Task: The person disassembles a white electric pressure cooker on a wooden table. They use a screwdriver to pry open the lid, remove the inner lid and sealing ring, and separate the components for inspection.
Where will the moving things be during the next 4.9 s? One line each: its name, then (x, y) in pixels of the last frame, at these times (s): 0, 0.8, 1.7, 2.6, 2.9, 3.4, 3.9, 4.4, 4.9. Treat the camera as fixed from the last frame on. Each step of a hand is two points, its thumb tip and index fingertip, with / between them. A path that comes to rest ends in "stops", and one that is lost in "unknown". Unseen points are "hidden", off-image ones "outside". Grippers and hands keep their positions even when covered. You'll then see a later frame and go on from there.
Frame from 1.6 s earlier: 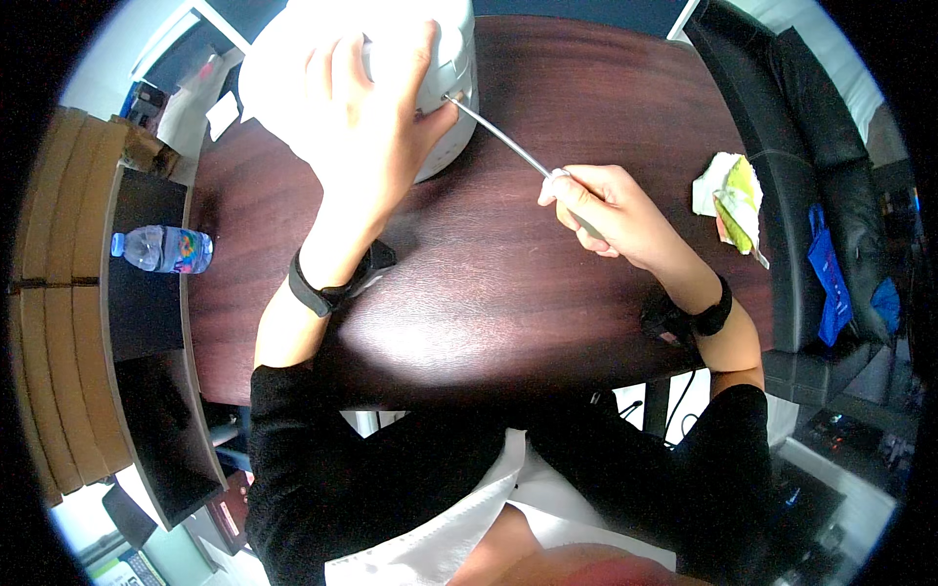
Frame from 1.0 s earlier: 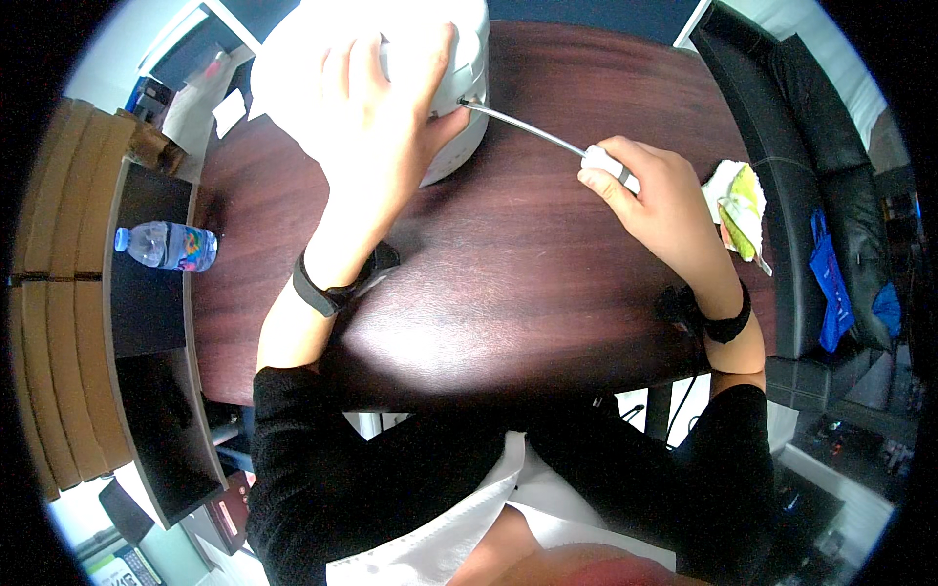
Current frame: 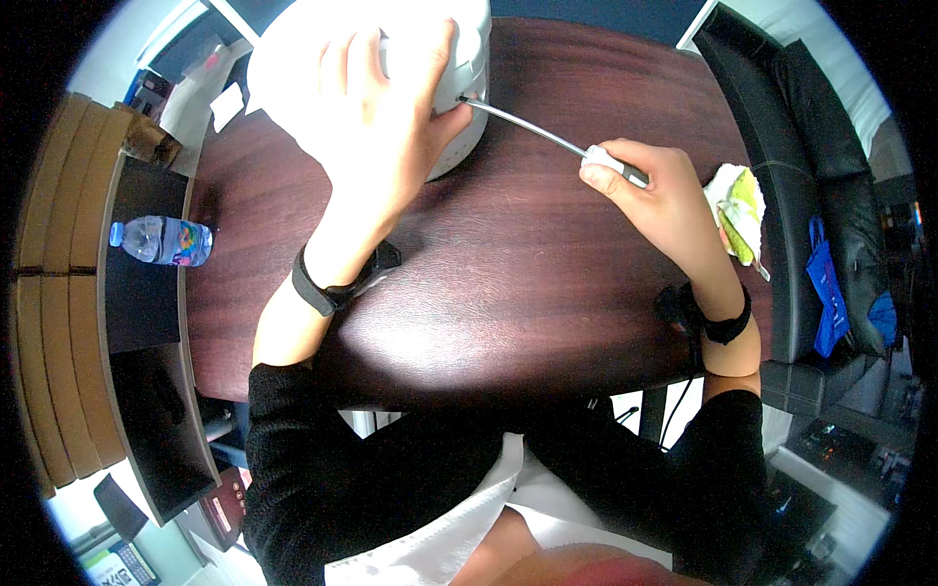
grey and white handled screwdriver: (583, 154) (552, 175) (565, 155) (577, 152) (570, 159) (536, 187) (520, 203) (541, 189) (573, 146)
left hand: (449, 105)/(462, 22) (452, 96)/(456, 20) (442, 102)/(451, 20) (438, 98)/(441, 11) (439, 100)/(442, 12) (452, 97)/(445, 13) (456, 93)/(453, 9) (441, 92)/(439, 15) (444, 97)/(442, 15)
right hand: (584, 172)/(601, 170) (564, 176)/(550, 204) (570, 165)/(571, 173) (571, 177)/(600, 157) (568, 175)/(590, 188) (544, 190)/(543, 229) (537, 193)/(519, 250) (545, 191)/(548, 232) (568, 167)/(608, 167)

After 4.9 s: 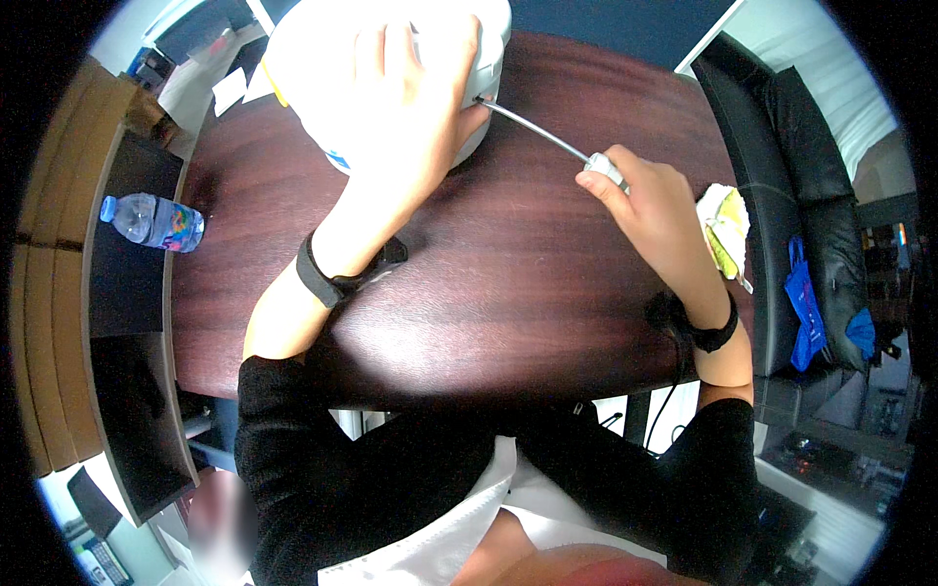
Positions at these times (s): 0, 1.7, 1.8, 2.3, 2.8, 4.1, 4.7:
white electric cooker with hinged lid: (399, 73) (403, 78) (404, 74) (406, 56) (433, 62) (396, 90) (417, 92)
grey and white handled screwdriver: (583, 158) (543, 204) (545, 202) (640, 167) (645, 188) (637, 185) (637, 185)
left hand: (467, 100)/(483, 21) (462, 98)/(477, 9) (461, 97)/(474, 9) (480, 85)/(466, 11) (467, 93)/(464, 19) (336, 46)/(297, 9) (344, 43)/outside
right hand: (579, 177)/(613, 180) (561, 190)/(547, 249) (563, 190)/(550, 249) (657, 158)/(637, 199) (651, 178)/(638, 197) (642, 177)/(630, 197) (644, 178)/(628, 198)

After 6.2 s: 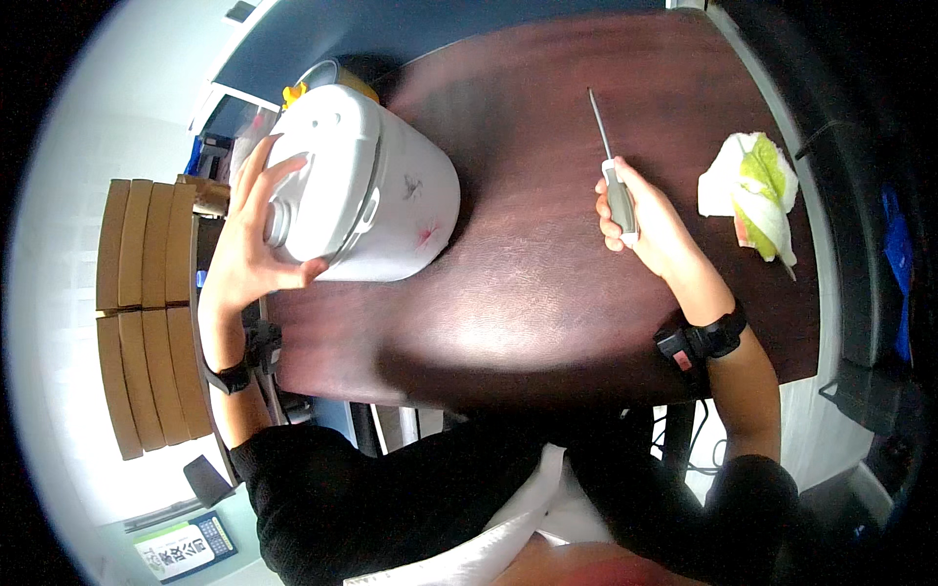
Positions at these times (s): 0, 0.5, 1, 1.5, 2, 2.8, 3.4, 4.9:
white electric cooker with hinged lid: (363, 185) (363, 204) (374, 203) (365, 213) (334, 230) (303, 249) (289, 259) (242, 301)
grey and white handled screwdriver: (611, 167) (610, 168) (612, 170) (606, 170) (592, 177) (549, 194) (331, 291) (331, 291)
left hand: (323, 259)/(301, 159) (366, 232)/(315, 128) (363, 219)/(334, 123) (350, 257)/(336, 151) (338, 307)/(244, 241) (325, 304)/(268, 247) (281, 279)/(264, 245) (232, 272)/(173, 239)
right hand: (619, 160)/(600, 190) (617, 159)/(599, 191) (613, 162)/(596, 194) (612, 161)/(598, 193) (618, 160)/(600, 190) (598, 177)/(602, 198) (448, 121)/(463, 108) (89, 219)/(91, 178)

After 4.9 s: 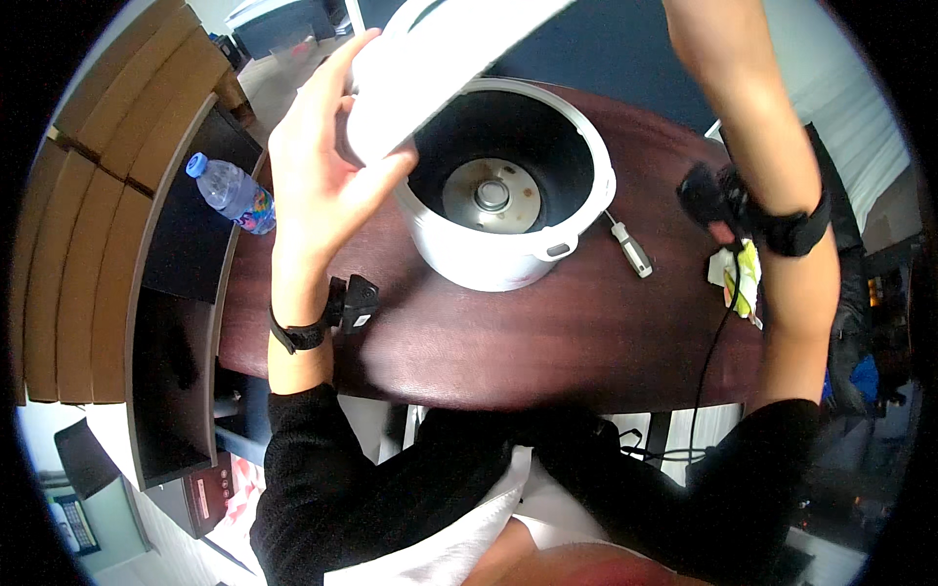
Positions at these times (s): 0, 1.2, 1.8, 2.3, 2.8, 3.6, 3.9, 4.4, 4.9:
left hand: (401, 136)/(374, 30) (331, 75)/(298, 44) (344, 54)/(309, 43) (339, 56)/(308, 48) (344, 61)/(310, 45) (362, 70)/(319, 44) (366, 75)/(322, 49) (369, 88)/(325, 34) (376, 79)/(325, 30)
right hand: outside (368, 97)/(388, 57) (370, 62)/(379, 52) (365, 92)/(383, 58) (372, 93)/(387, 57) (386, 21)/(383, 23) (392, 24)/(388, 25) (406, 62)/(406, 43) (414, 65)/(418, 41)

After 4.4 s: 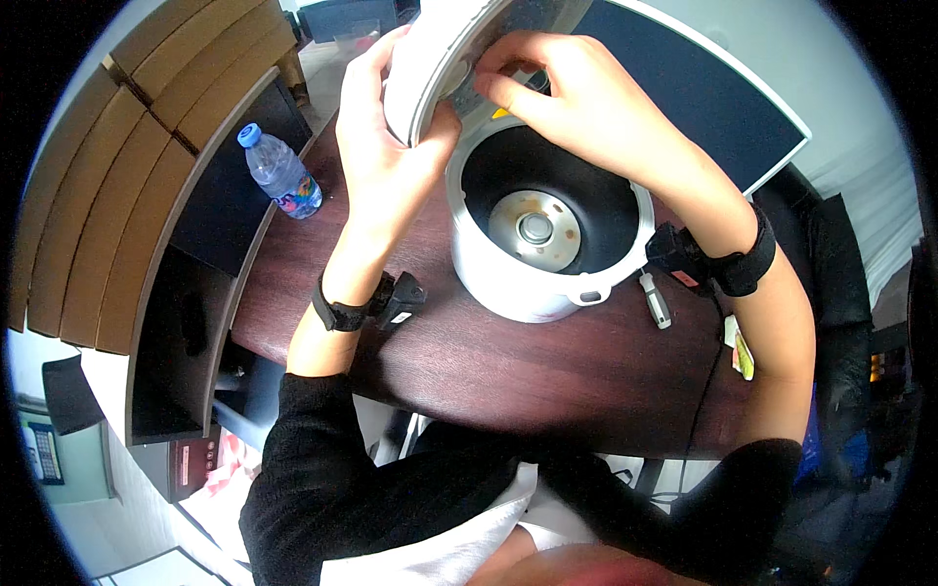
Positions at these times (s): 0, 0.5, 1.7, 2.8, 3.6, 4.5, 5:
white electric cooker with hinged lid: (539, 205) (538, 201) (531, 197) (522, 189) (548, 182) (551, 198) (558, 198)
left hand: (441, 105)/(408, 42) (451, 99)/(411, 38) (394, 55)/(417, 30) (479, 124)/(439, 39) (526, 205)/(535, 109) (491, 172)/(529, 133) (510, 180)/(546, 156)
right hand: (485, 90)/(484, 69) (494, 95)/(496, 70) (505, 100)/(505, 74) (516, 107)/(513, 81) (666, 117)/(605, 119) (663, 193)/(621, 253) (665, 207)/(649, 271)

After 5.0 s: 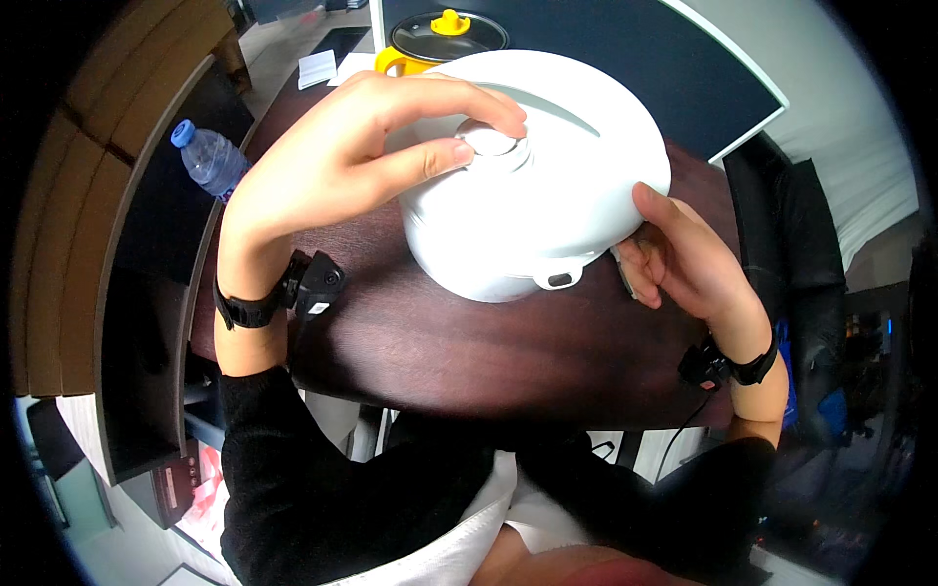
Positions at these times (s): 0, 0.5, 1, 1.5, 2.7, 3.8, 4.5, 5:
white electric cooker with hinged lid: (525, 173) (542, 177) (554, 182) (569, 186) (590, 214) (533, 196) (530, 195) (549, 187)
left hand: (469, 156)/(510, 125) (484, 191)/(498, 167) (493, 194)/(500, 174) (486, 192)/(487, 171) (503, 287)/(483, 119) (325, 12)/outside (326, 10)/outside (491, 215)/(519, 137)
right hand: (647, 180)/(628, 249) (629, 188)/(646, 241) (613, 202)/(640, 242) (639, 203)/(641, 206) (649, 184)/(622, 156) (592, 244)/(612, 212) (591, 243)/(607, 210) (603, 242)/(624, 214)

